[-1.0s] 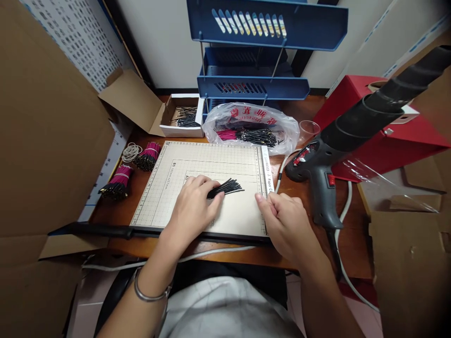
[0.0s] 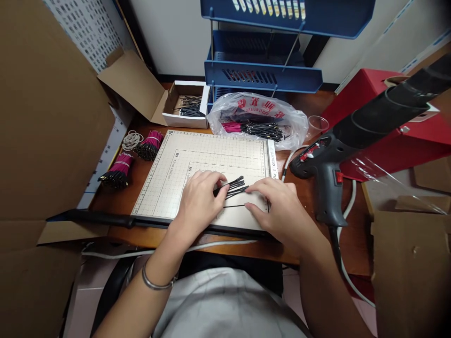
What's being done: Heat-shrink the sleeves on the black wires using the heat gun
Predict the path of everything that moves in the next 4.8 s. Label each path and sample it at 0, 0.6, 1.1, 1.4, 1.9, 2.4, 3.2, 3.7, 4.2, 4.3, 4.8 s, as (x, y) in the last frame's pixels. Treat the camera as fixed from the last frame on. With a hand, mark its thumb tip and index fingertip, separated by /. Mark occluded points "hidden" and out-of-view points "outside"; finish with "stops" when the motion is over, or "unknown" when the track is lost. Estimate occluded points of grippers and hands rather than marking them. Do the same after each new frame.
bunch of black sleeved wires: (229, 189) (228, 189) (233, 185) (228, 183) (222, 192) (218, 190) (183, 103) (189, 103) (189, 101) (188, 102) hidden
left hand: (225, 187)/(226, 186) (231, 202)/(225, 182) (221, 188)/(222, 189) (215, 188)/(217, 192) (208, 196)/(211, 198) (204, 193)/(208, 198) (187, 107)/(185, 100) (190, 109)/(188, 105) (182, 100)/(189, 92) (185, 97)/(190, 93) (260, 132)/(262, 127)
right hand: (248, 203)/(245, 196) (252, 198)/(251, 197) (260, 203)/(264, 201) (268, 199)/(271, 200) (263, 198)/(265, 199) (268, 199)/(270, 202) (276, 204)/(276, 208) (274, 207)/(274, 210) (274, 204)/(274, 201) (273, 202)/(279, 192) (262, 203)/(275, 187)

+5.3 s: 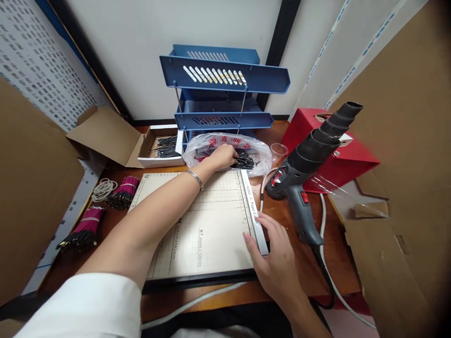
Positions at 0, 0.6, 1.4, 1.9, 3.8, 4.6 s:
bunch of black sleeved wires: (240, 158) (238, 151) (233, 218) stops
left hand: (239, 163)/(239, 156) (236, 151)/(238, 155) (230, 229)/(233, 210) (247, 245)/(241, 220) (247, 257)/(244, 230) (248, 256)/(244, 229)
right hand: (247, 235)/(255, 219) (247, 235)/(254, 220) (249, 236)/(252, 220) (252, 236)/(246, 226) unknown

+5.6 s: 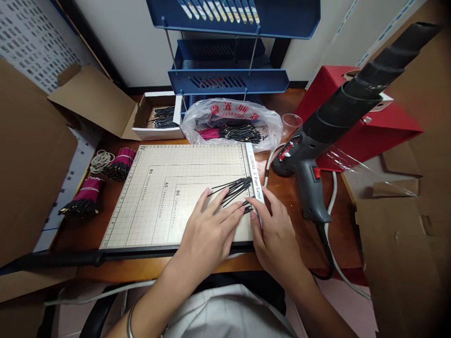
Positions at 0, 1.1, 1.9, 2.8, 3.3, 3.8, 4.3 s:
left hand: (237, 220)/(248, 211) (253, 231)/(251, 206) (242, 221)/(245, 200) (249, 226)/(248, 197) (253, 225)/(254, 201) (246, 213)/(248, 190) (249, 208)/(249, 190)
right hand: (253, 215)/(247, 199) (254, 214)/(249, 200) (256, 217)/(254, 206) (256, 211)/(259, 189) stops

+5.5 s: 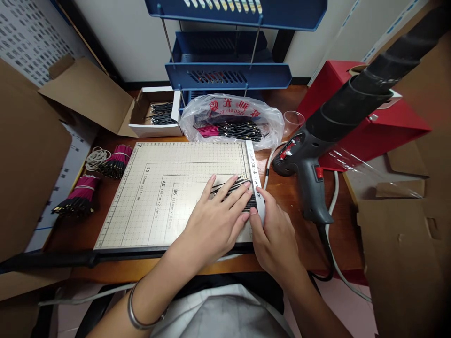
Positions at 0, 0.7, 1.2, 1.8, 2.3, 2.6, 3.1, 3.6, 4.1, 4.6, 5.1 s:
left hand: (249, 214)/(254, 193) (242, 211)/(242, 188) (249, 213)/(253, 193) (246, 203)/(247, 187) (247, 204)/(249, 187) (244, 195)/(248, 188) (239, 193)/(244, 178) (236, 185)/(241, 185) (245, 187)/(249, 190) (227, 185)/(230, 189) (242, 181)/(244, 185)
right hand: (255, 210)/(255, 189) (252, 210)/(246, 193) (253, 211)/(248, 192) (251, 210)/(248, 195) (249, 209)/(249, 190) (250, 209)/(253, 188) (249, 210)/(249, 190) (250, 211)/(247, 189) (248, 213)/(248, 192) (246, 213)/(247, 195) (243, 211)/(250, 186)

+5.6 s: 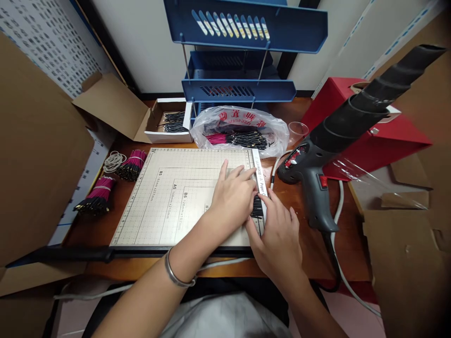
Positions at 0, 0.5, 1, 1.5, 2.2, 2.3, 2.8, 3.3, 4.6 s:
bunch of black sleeved wires: (253, 204) (252, 203) (244, 203) (250, 203) (254, 203) (250, 202) (243, 202) stops
left hand: (251, 188)/(253, 192) (249, 186)/(252, 192) (242, 205)/(245, 185) (257, 215)/(250, 185) (257, 218)/(253, 186) (253, 224)/(249, 190) (258, 244)/(250, 212) (264, 253)/(251, 213) (248, 203)/(246, 188)
right hand: (250, 215)/(258, 196) (249, 215)/(261, 194) (256, 214)/(258, 195) (259, 191)/(253, 190) (267, 204)/(264, 193) (266, 206)/(263, 192) (262, 208)/(259, 189) (262, 202)/(260, 186) (257, 192)/(253, 193)

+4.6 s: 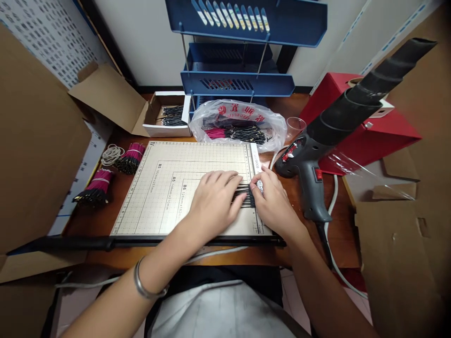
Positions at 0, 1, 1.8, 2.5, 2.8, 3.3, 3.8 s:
left hand: (245, 195)/(243, 181) (257, 219)/(245, 186) stops
right hand: (254, 185)/(250, 186) (257, 181)/(252, 183) (260, 189)/(256, 179) (260, 203)/(253, 188) (260, 197)/(257, 183) (258, 195)/(253, 180) (256, 190)/(258, 174)

